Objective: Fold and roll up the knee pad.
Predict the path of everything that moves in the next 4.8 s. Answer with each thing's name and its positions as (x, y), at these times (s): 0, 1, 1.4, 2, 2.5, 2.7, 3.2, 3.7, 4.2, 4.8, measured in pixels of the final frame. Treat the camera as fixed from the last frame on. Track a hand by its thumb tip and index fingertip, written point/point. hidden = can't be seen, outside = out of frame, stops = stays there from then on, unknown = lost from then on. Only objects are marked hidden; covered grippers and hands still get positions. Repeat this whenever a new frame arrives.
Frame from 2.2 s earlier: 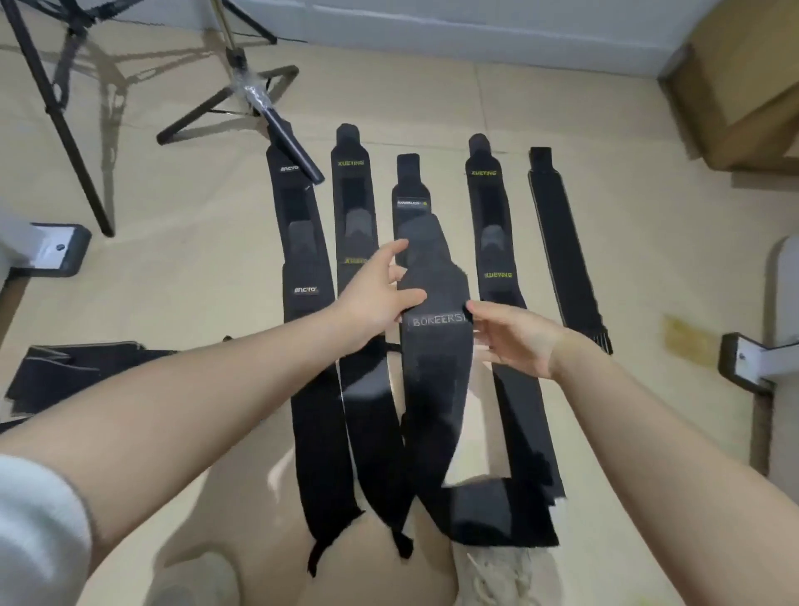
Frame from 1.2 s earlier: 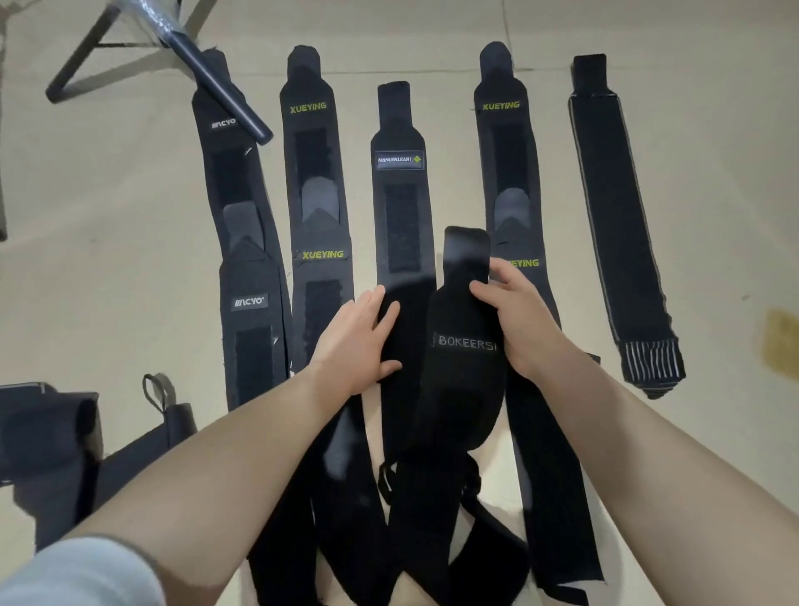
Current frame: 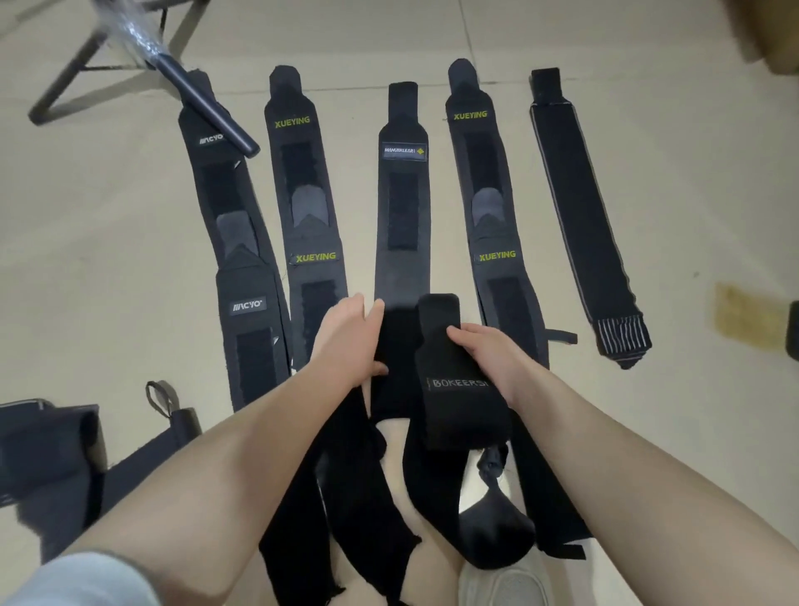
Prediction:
black BOKEERSI wrap: (459, 437) (447, 363) (439, 348) (437, 343) (456, 328) (462, 327) (444, 332) (434, 376) (439, 381) (443, 380)
black wrap with white label and yellow cross: (402, 250) (412, 199) (411, 187) (411, 187) (382, 180) (385, 177) (393, 174) stops
left hand: (393, 359)/(382, 292) (381, 267)/(395, 242) (361, 249)/(397, 257) (410, 265)/(413, 227) (406, 247)/(402, 218) (406, 241)/(400, 216) (420, 256)/(397, 220) (426, 298)/(416, 249) (441, 377)/(436, 301) (452, 386)/(431, 297)
right hand: (446, 331)/(432, 339) (426, 230)/(420, 241) (414, 211)/(426, 222) (417, 204)/(429, 174) (412, 192)/(403, 167) (426, 197)/(427, 192) (414, 273)/(417, 284) (437, 422)/(440, 403) (464, 424)/(479, 449) (478, 455)/(490, 486)

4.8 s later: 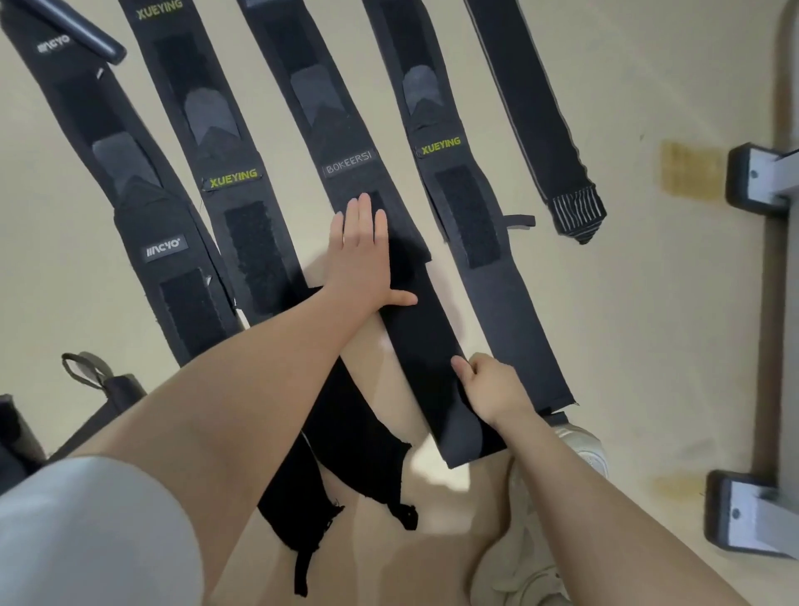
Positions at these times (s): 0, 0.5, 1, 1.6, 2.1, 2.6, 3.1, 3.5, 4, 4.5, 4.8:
black BOKEERSI wrap: (406, 290) (404, 298) (391, 279) stops
black XTEP wrap: (87, 425) (87, 425) (101, 463) (66, 441) (51, 418) (44, 430) (67, 437) (23, 425) (118, 355) (103, 406) (105, 402)
black wrap with gray edging and striped end: hidden hidden outside outside outside outside outside outside outside (36, 592) (36, 592)
left hand: (416, 295)/(377, 203) (391, 327)/(384, 257) outside outside outside outside outside outside outside outside outside
right hand: (454, 356)/(470, 382) (443, 391)/(466, 357) (93, 446)/(96, 412) outside outside outside (77, 416)/(90, 387) outside (40, 400)/(35, 385) outside outside/(0, 347)

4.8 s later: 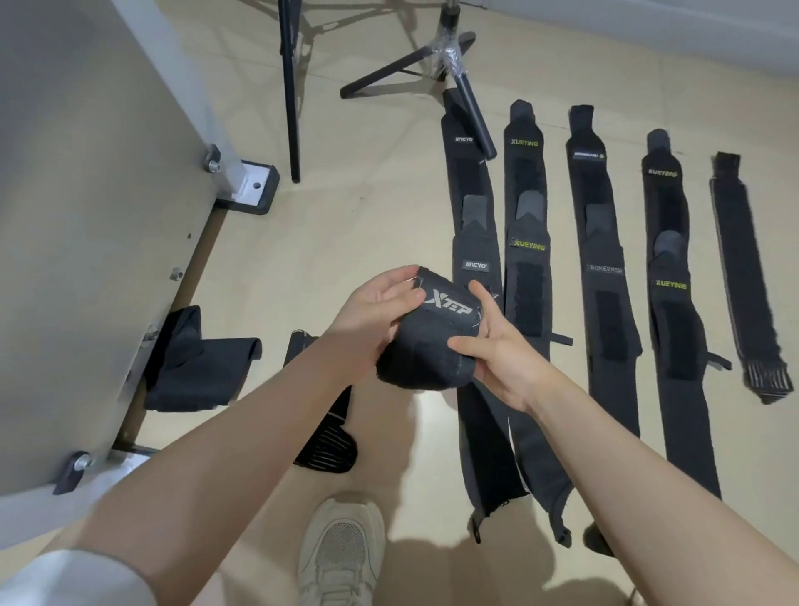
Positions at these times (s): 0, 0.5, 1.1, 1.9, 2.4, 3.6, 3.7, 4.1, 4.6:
black XTEP wrap: (431, 335) (551, 332) outside outside (562, 276) (398, 212) (397, 214) (399, 195) (394, 188)
left hand: (419, 295)/(421, 271) (541, 283)/(532, 253) (774, 418)/(776, 417) (756, 400)/(750, 379) (536, 259)/(540, 249) (404, 198)/(407, 152) (408, 210)/(404, 169) (402, 207)/(396, 169) (402, 268)/(408, 251)
right hand: (445, 343)/(464, 280) (556, 279)/(532, 266) outside (776, 316)/(756, 291) (559, 225)/(552, 184) (411, 277)/(403, 271) (417, 284)/(413, 285) (413, 286)/(410, 253) (403, 295)/(411, 295)

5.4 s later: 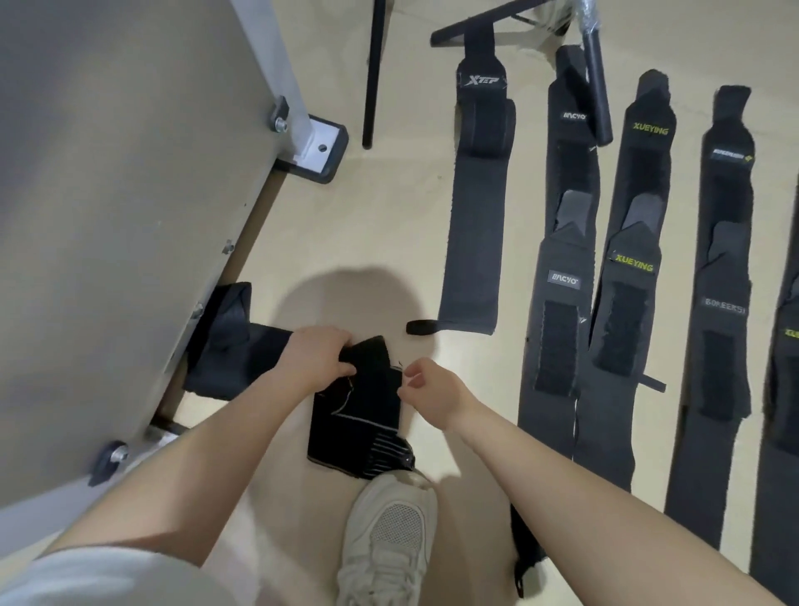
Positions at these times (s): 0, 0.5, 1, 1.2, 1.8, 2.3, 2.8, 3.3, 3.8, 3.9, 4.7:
black wrap with gray edging and striped end: (356, 412) (433, 343) (474, 324) (499, 308) (540, 310) (521, 280) (519, 311) (690, 366) outside outside outside
left hand: (358, 362)/(349, 342) (406, 266)/(418, 270) (451, 304)/(471, 296) (464, 271)/(489, 256) (472, 297)/(489, 211) (522, 264)/(494, 292) (460, 258)/(467, 258) (631, 321)/(646, 307) outside outside outside
right hand: (400, 384)/(404, 373) (457, 320)/(434, 318) (524, 287)/(476, 319) (531, 322)/(499, 343) (604, 302)/(582, 271) (564, 282)/(528, 308) (552, 337)/(535, 326) (747, 345)/(731, 324) outside outside outside

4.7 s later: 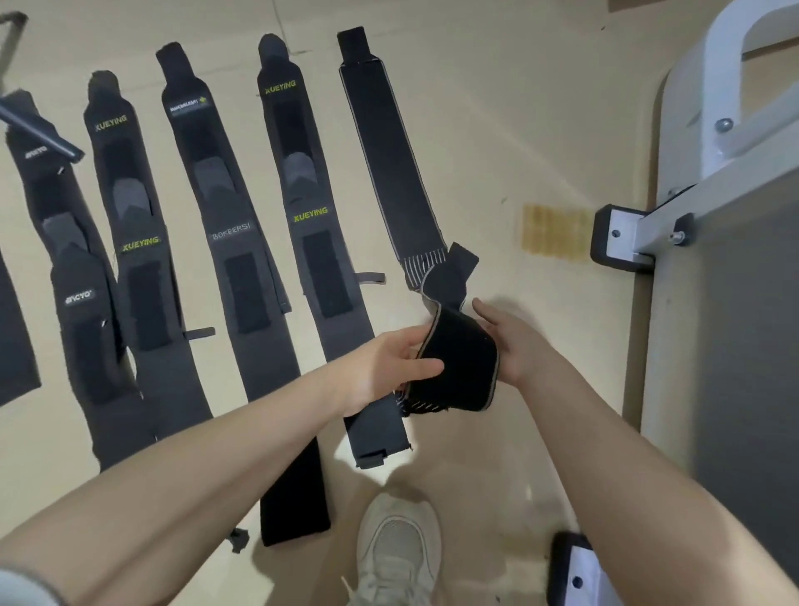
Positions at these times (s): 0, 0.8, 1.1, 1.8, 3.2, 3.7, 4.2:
black wrap with gray edging and striped end: (459, 352) (446, 346) (430, 345) (402, 309) (430, 289) (455, 317) (442, 320)
left hand: (439, 364)/(459, 340) (447, 267)/(455, 265) (404, 241)/(398, 232) (384, 211)/(397, 210) (409, 241)/(406, 231) (428, 284)/(400, 227) (418, 281)/(391, 220)
right hand: (471, 303)/(443, 319) (460, 279)/(454, 266) (428, 258)/(426, 260) (414, 223)/(404, 227) (412, 223)/(415, 228) (456, 339)/(452, 339) (454, 357)/(441, 338)

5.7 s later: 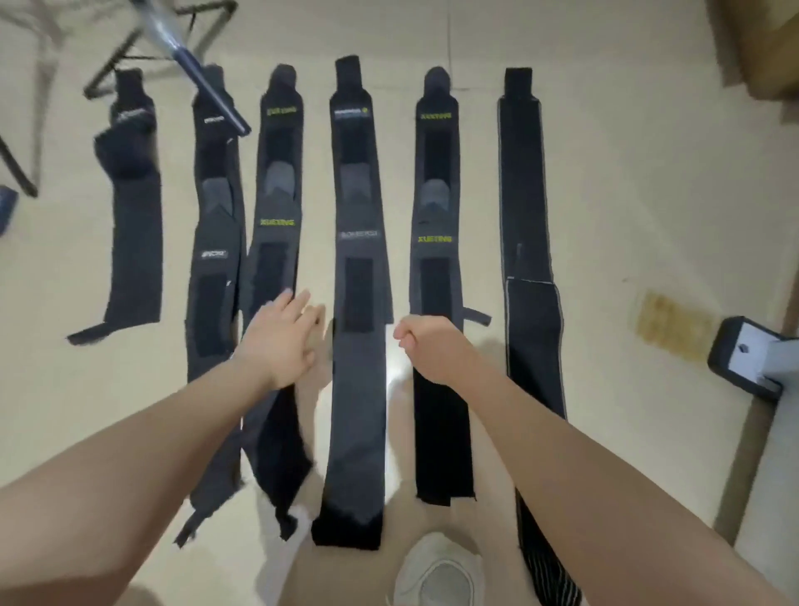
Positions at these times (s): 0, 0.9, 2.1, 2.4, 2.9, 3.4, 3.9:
plain black wrap with thumb loop: hidden outside (75, 337) (120, 369) (109, 368) (82, 393) outside
left hand: (318, 342)/(321, 295) outside outside (32, 373)/(8, 295) outside/(33, 339) outside outside
right hand: (415, 338)/(396, 335) outside (72, 322)/(93, 334) (117, 359)/(148, 348) (106, 331)/(185, 349) (81, 336)/(115, 319) outside

